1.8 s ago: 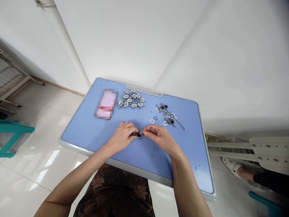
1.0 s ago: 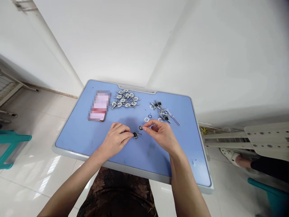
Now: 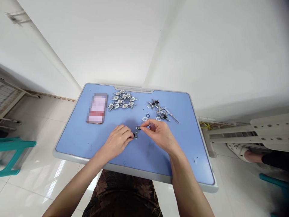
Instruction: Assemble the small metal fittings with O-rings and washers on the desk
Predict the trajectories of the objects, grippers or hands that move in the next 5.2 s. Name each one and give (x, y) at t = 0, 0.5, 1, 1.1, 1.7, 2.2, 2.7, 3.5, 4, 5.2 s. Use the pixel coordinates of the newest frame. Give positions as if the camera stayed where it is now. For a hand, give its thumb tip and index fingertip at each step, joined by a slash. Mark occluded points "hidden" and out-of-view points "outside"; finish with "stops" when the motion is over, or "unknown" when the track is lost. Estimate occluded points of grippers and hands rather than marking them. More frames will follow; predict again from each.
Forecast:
small metal fitting with prongs: (135, 136) (135, 136) (134, 135) (134, 135) (131, 135) (132, 119) (132, 117) (137, 133) (137, 133) (128, 130)
small black ring seal: (139, 128) (139, 127) (140, 125) (140, 125) (141, 122) (143, 119) (147, 115) (147, 116) (149, 115) (139, 123)
left hand: (133, 137)/(133, 139) (132, 137)/(131, 137) (130, 129)/(130, 134) (129, 129)/(128, 135) (128, 132)/(129, 131) (133, 119)/(134, 117) (137, 116)/(134, 117) (138, 124)/(138, 121) (134, 116)/(144, 116) (131, 134)/(131, 128)
right hand: (141, 127)/(142, 130) (142, 126)/(142, 128) (142, 124)/(142, 126) (143, 124)/(142, 126) (145, 122)/(143, 123) (147, 119)/(146, 120) (150, 116)/(149, 116) (150, 116)/(149, 117) (152, 115)/(150, 116) (142, 123)/(141, 124)

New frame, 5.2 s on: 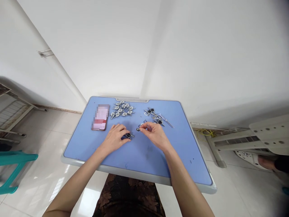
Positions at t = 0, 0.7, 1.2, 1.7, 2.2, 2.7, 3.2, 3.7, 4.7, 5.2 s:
small black ring seal: (138, 129) (130, 135) (131, 135) (130, 135) (130, 135) (130, 135) hidden hidden hidden hidden
left hand: (131, 140)/(131, 134) (133, 139)/(130, 136) (133, 138)/(131, 137) (131, 137)/(130, 137) (130, 137)/(130, 137) (129, 136)/(130, 136) (129, 136)/(130, 136) (128, 138)/(129, 133) (120, 123)/(118, 127) (121, 121)/(119, 126)
right hand: (140, 128)/(140, 130) (134, 135)/(132, 137) (135, 135)/(134, 138) (135, 135)/(133, 138) (134, 135)/(132, 137) (134, 135)/(132, 137) (137, 130)/(134, 132) (150, 117)/(147, 122) (168, 117)/(167, 119) (157, 125)/(154, 122)

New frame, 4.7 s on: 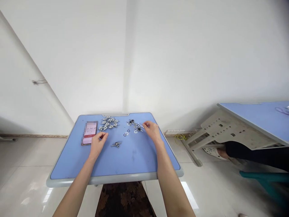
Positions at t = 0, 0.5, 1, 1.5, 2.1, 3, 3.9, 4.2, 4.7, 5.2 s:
silver metal washer plate: (135, 131) (136, 132) (130, 139) (130, 139) (121, 139) (120, 136) (118, 138) (118, 139) (119, 139) (121, 142)
left hand: (107, 134)/(106, 138) (109, 133)/(107, 138) (109, 133)/(108, 137) (109, 133)/(108, 137) (117, 139)/(118, 140) (117, 140)/(119, 138) (118, 139)/(118, 143) (118, 139)/(117, 141) (117, 140)/(117, 139) (115, 146)/(118, 144)
right hand: (144, 124)/(143, 126) (138, 132)/(135, 131) (132, 137)/(132, 139) (132, 139)/(130, 138) (122, 137)/(122, 142) (120, 136)/(121, 139) (119, 137)/(121, 137) (120, 139)/(119, 140) (122, 137)/(123, 138) (124, 140)/(124, 141)

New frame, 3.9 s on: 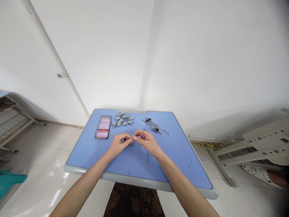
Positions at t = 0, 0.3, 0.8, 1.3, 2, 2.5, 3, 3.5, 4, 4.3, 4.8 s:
silver metal washer plate: (133, 137) (133, 138) (134, 138) (135, 141) (133, 141) (131, 143) (132, 144) (133, 145) (132, 148) stops
left hand: (132, 138)/(131, 142) (132, 138)/(131, 140) (131, 139)/(131, 138) (128, 145)/(132, 143) (128, 144)/(133, 141) (132, 146)/(131, 143) (131, 146)/(132, 143) (132, 147)/(132, 146) (132, 148)/(132, 149) stops
right hand: (133, 136)/(135, 137) (134, 138)/(134, 139) (137, 137)/(138, 138) (139, 140)/(139, 141) (135, 141)/(135, 143) (134, 141)/(136, 144) (138, 145)/(137, 146) (138, 146)/(137, 148) (139, 149)/(140, 152) stops

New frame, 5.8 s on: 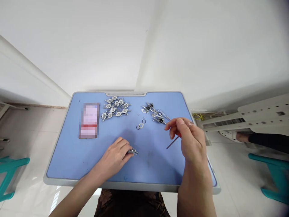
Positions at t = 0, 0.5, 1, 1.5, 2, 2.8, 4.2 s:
thin clear-handled screwdriver: (176, 139) (169, 120) (155, 119) (160, 124) (149, 138) (146, 139) (148, 140)
right hand: (178, 118)/(168, 127) (165, 115)/(161, 120) (155, 118)/(153, 121) (165, 115)/(161, 123) (147, 129)/(150, 137) (144, 130)/(148, 139) (145, 134)/(149, 144)

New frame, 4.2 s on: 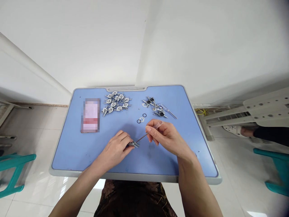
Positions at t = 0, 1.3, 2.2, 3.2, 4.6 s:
right hand: (146, 127)/(150, 137) (147, 131)/(150, 137) (148, 132)/(151, 137) (148, 136)/(149, 141) (149, 127)/(150, 135)

